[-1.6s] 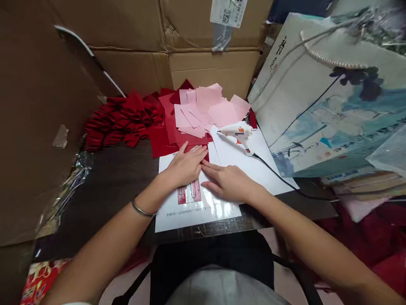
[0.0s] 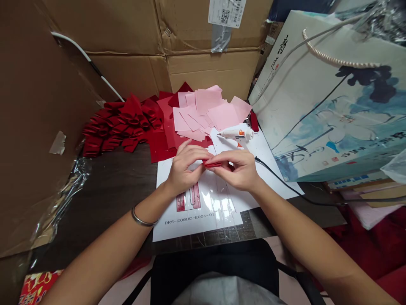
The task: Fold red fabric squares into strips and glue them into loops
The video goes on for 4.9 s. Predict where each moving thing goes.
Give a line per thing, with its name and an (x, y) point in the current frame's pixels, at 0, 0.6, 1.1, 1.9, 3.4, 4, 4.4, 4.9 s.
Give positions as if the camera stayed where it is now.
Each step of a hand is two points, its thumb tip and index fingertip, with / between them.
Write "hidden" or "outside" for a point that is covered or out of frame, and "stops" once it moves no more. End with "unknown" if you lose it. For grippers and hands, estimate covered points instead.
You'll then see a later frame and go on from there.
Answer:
red fabric piece: (213, 164) (211, 150) (215, 149) (211, 148) (212, 146) (222, 152) stops
left hand: (209, 162)/(211, 163) (208, 154)/(206, 152) (201, 144)/(210, 156) (207, 153)/(205, 152) (194, 149)/(199, 153) (203, 162)/(205, 163) (208, 161)/(209, 165) (216, 165)/(211, 171)
right hand: (208, 167)/(205, 167) (219, 140)/(221, 146) (220, 138)/(222, 146) (214, 145)/(217, 148) (218, 146)/(223, 145) (211, 160)/(211, 154) stops

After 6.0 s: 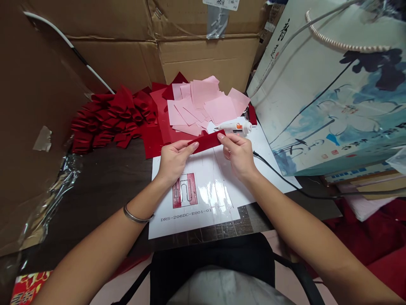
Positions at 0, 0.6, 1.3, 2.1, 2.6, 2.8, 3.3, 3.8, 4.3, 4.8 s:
red fabric piece: (206, 141) (200, 145) (196, 155) (197, 154) (199, 158) stops
white hot glue gun: (237, 127) (237, 127) (237, 127) (235, 142) (225, 148) (224, 149) (222, 150) (223, 149) (223, 147) (238, 141)
left hand: (201, 144)/(200, 144) (197, 152)/(202, 138) (193, 161)/(198, 147) (201, 158)/(202, 146) (197, 155)/(197, 158) (199, 160)/(199, 159) stops
right hand: (218, 134)/(219, 145) (198, 155)/(198, 145) (241, 136)/(258, 122) (235, 148)/(243, 160) (228, 154)/(232, 159) (226, 155)/(233, 159) (226, 155)/(232, 159) (226, 155)/(230, 157) (225, 156)/(235, 160) (237, 150)/(242, 154)

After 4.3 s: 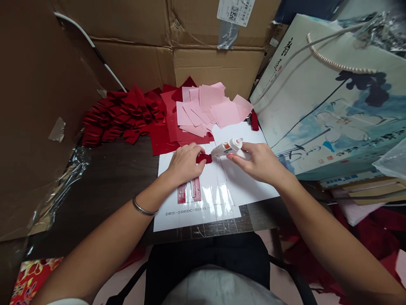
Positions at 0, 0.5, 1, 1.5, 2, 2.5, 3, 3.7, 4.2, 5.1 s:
red fabric piece: (204, 158) (204, 158) (204, 157) (203, 152) (206, 150) (211, 154) (211, 157) (214, 152) (212, 158) (213, 162)
white hot glue gun: (229, 147) (243, 143) (247, 134) stops
left hand: (205, 159)/(204, 156) (206, 158)/(204, 155) (202, 163)/(210, 154) (203, 155)/(210, 147) (205, 151)/(212, 146) (210, 156)/(215, 147) (211, 157)/(216, 149) (214, 154)/(217, 151) (213, 152)/(214, 150) (210, 147)/(211, 149)
right hand: (230, 156)/(238, 160) (242, 151)/(246, 156) (244, 140)/(245, 141) (229, 161)/(233, 152) (215, 154)/(211, 150) (218, 156)/(214, 154) (215, 159)/(212, 156) (220, 152)/(218, 154) (218, 151)/(219, 155) (216, 147)/(218, 154)

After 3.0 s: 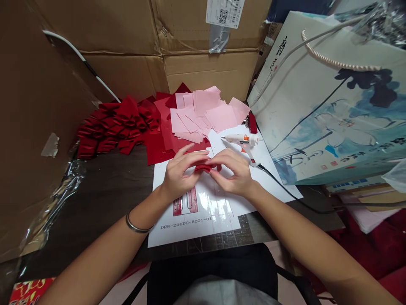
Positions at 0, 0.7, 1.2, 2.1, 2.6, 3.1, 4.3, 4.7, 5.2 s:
red fabric piece: (204, 168) (208, 162) (206, 169) (209, 172) (206, 172) (208, 177) (208, 174) (205, 168) (203, 164)
left hand: (205, 167)/(210, 160) (208, 164)/(211, 162) (207, 161)/(207, 159) (204, 156)/(206, 158) (206, 158)/(203, 167) (208, 162)/(207, 166) (208, 157)/(204, 156) (203, 154)/(200, 150) (201, 151)/(204, 149)
right hand: (209, 170)/(205, 167) (214, 162)/(212, 164) (212, 161)/(213, 165) (210, 156)/(213, 163) (208, 158)/(212, 162) (209, 161)/(210, 166) (208, 158)/(211, 164) (206, 162)/(205, 164) (203, 167)/(205, 169)

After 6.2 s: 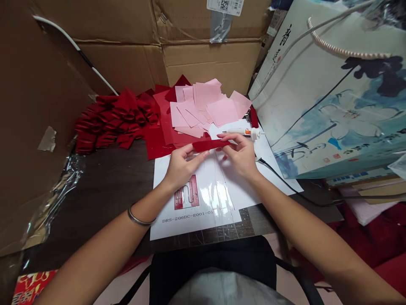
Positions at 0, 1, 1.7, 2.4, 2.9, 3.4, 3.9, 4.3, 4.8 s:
red fabric piece: (210, 145) (198, 151) (139, 103) (117, 86) hidden hidden hidden hidden hidden
left hand: (209, 152)/(209, 148) (188, 136)/(194, 137) (136, 83)/(136, 95) (130, 86)/(121, 84) (137, 94)/(130, 89) (213, 169)/(230, 151) (201, 166)/(213, 148) (165, 157)/(162, 144) (163, 143)/(161, 145)
right hand: (222, 146)/(222, 142) (205, 162)/(206, 161) (202, 158)/(203, 159) (208, 159)/(208, 162) (208, 161)/(208, 164) (208, 162)/(206, 159) (210, 160)/(203, 160) (206, 164)/(204, 159) (206, 164)/(204, 160)

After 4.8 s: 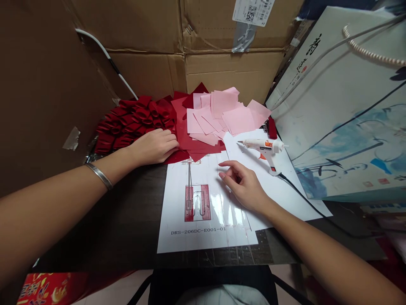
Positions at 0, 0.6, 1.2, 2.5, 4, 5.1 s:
red fabric square: (176, 152) (171, 147) (202, 140) (224, 180) (226, 170) (229, 167)
left hand: (177, 148)/(175, 149) (167, 156)/(163, 157) (194, 123)/(187, 131) (220, 175)/(214, 180) (217, 166)/(213, 143) (215, 159)/(215, 164)
right hand: (221, 174)/(219, 169) (221, 176)/(218, 172) (228, 165)/(226, 153) (227, 170)/(223, 159) (229, 163)/(224, 152) (230, 158)/(235, 172)

